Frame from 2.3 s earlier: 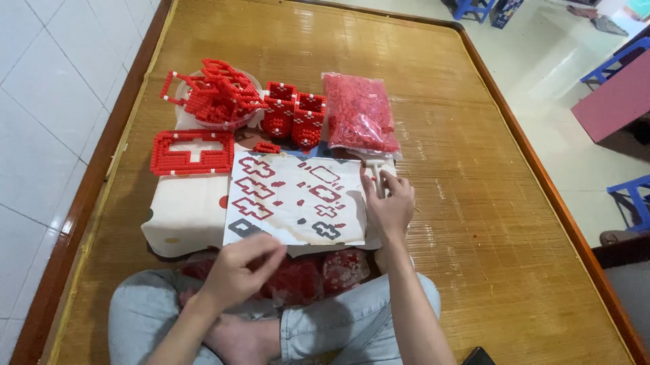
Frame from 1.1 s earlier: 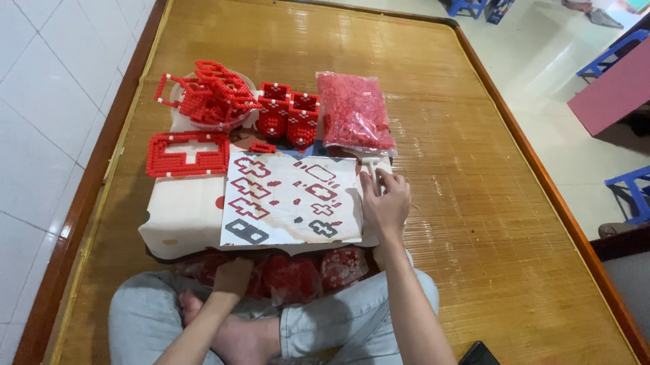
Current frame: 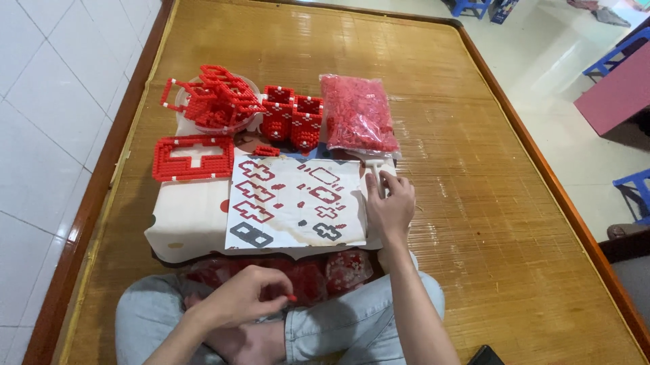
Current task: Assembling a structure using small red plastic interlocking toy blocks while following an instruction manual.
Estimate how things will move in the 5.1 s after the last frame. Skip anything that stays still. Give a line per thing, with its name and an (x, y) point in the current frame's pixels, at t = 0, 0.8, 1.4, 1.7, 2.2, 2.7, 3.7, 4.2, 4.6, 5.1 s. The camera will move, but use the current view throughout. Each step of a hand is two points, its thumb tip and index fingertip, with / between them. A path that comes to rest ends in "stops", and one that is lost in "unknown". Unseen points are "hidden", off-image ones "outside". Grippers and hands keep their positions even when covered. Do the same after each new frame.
small white plastic hammer: (379, 179) (379, 179) (379, 179) (379, 179) (379, 179) (379, 179) (379, 179) (379, 179) (365, 175) (361, 190)
small red toy block: (292, 298) (288, 187) (288, 188) (288, 187) (288, 189) (289, 189) (288, 193) (288, 191) (285, 191) (284, 187)
left hand: (281, 305)/(288, 301) (283, 193)/(286, 188) (284, 195)/(284, 189) (285, 192)/(286, 184) (285, 195)/(287, 185) (284, 196)/(287, 188) (282, 194)/(287, 190) stops
right hand: (366, 175)/(378, 173) (365, 174)/(376, 175) (400, 191)/(405, 186) (352, 253)/(352, 261) (349, 263)/(352, 272) (353, 267)/(355, 265) (349, 277)/(354, 269) (373, 194)/(375, 188) (370, 181)/(366, 176) (340, 183)/(334, 174)

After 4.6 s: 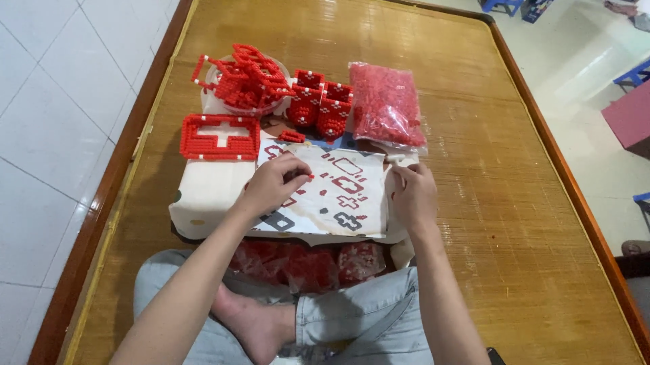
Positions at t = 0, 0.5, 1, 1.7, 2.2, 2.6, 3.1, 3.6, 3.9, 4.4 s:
small white plastic hammer: (395, 167) (402, 183) stops
small red toy block: (310, 177) (309, 174) (301, 171) (319, 168) (321, 173) stops
small red toy block: hidden hidden (337, 169) (333, 173) (325, 176) stops
left hand: (306, 180)/(312, 176) (303, 177)/(309, 173) (298, 173)/(307, 164) (317, 178)/(320, 164) (319, 180)/(322, 169) (320, 181)/(325, 168) (315, 181)/(319, 168) stops
right hand: (395, 174)/(390, 169) (365, 174)/(360, 165) (339, 171)/(341, 163) (331, 176)/(334, 167) (327, 181)/(326, 173) stops

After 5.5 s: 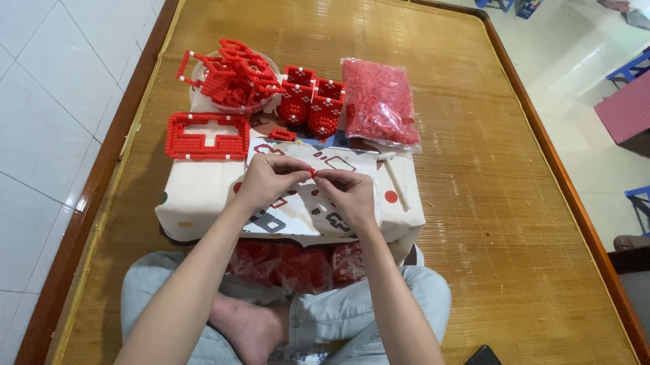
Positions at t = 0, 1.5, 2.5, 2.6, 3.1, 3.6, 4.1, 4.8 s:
small white plastic hammer: (394, 180) (394, 180) (394, 180) (394, 180) (388, 169) (373, 207) (337, 188) (337, 186)
left hand: (308, 176)/(309, 169) (312, 182)/(315, 165) (313, 192)/(316, 167) (315, 192)/(318, 166) (312, 188)/(316, 178) stops
right hand: (318, 183)/(316, 173) (319, 180)/(318, 171) (317, 181)/(314, 174) (319, 179)/(318, 173) (370, 175)/(378, 165) (385, 194)/(385, 185) (346, 207)/(344, 184) (346, 210)/(345, 184)

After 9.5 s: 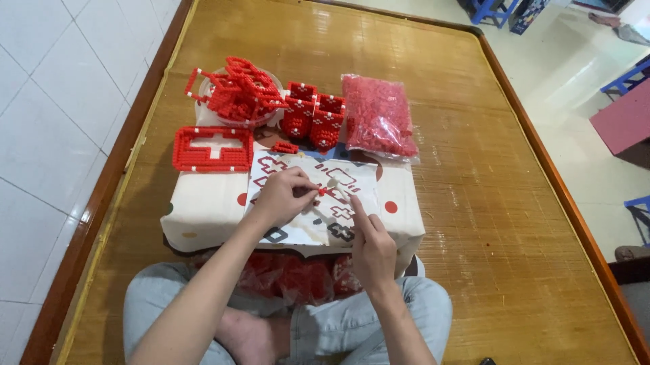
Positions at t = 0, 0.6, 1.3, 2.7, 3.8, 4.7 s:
small white plastic hammer: (346, 196) (390, 197) (395, 200) stops
small red toy block: (322, 191) (323, 193) (327, 195) (316, 188) (307, 149) hidden
left hand: (314, 196)/(316, 191) (316, 197)/(317, 193) (321, 206)/(320, 200) (321, 195)/(317, 199) (323, 184)/(310, 204) (296, 160)/(294, 160)
right hand: (357, 221)/(351, 194) (396, 204)/(394, 211) (327, 203)/(326, 195) (320, 192)/(317, 183) (312, 150)/(309, 146) (334, 159)/(334, 159)

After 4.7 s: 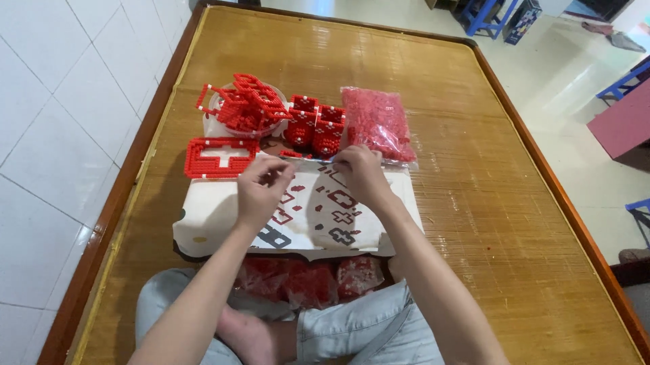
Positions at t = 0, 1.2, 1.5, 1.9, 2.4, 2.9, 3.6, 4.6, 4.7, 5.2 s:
paper instruction sheet: (317, 206) (307, 242) (304, 255) (309, 282) (308, 290) (309, 293) (309, 279) (322, 214) (322, 213) (322, 206)
left hand: (295, 168)/(293, 168) (248, 197)/(252, 208) (231, 202)/(238, 213) (231, 233)/(233, 239) (227, 241)/(233, 241) (225, 244)/(230, 244) (233, 233)/(239, 239) (308, 235)/(303, 221) (313, 235)/(307, 216) (309, 215)/(307, 204)
right hand: (332, 166)/(333, 166) (403, 194)/(408, 171) (419, 201)/(385, 202) (441, 229)/(423, 244) (449, 234)/(428, 254) (450, 236)/(430, 259) (438, 231)/(415, 240) (376, 187)/(385, 181) (377, 187)/(386, 179) (327, 224)/(323, 218)

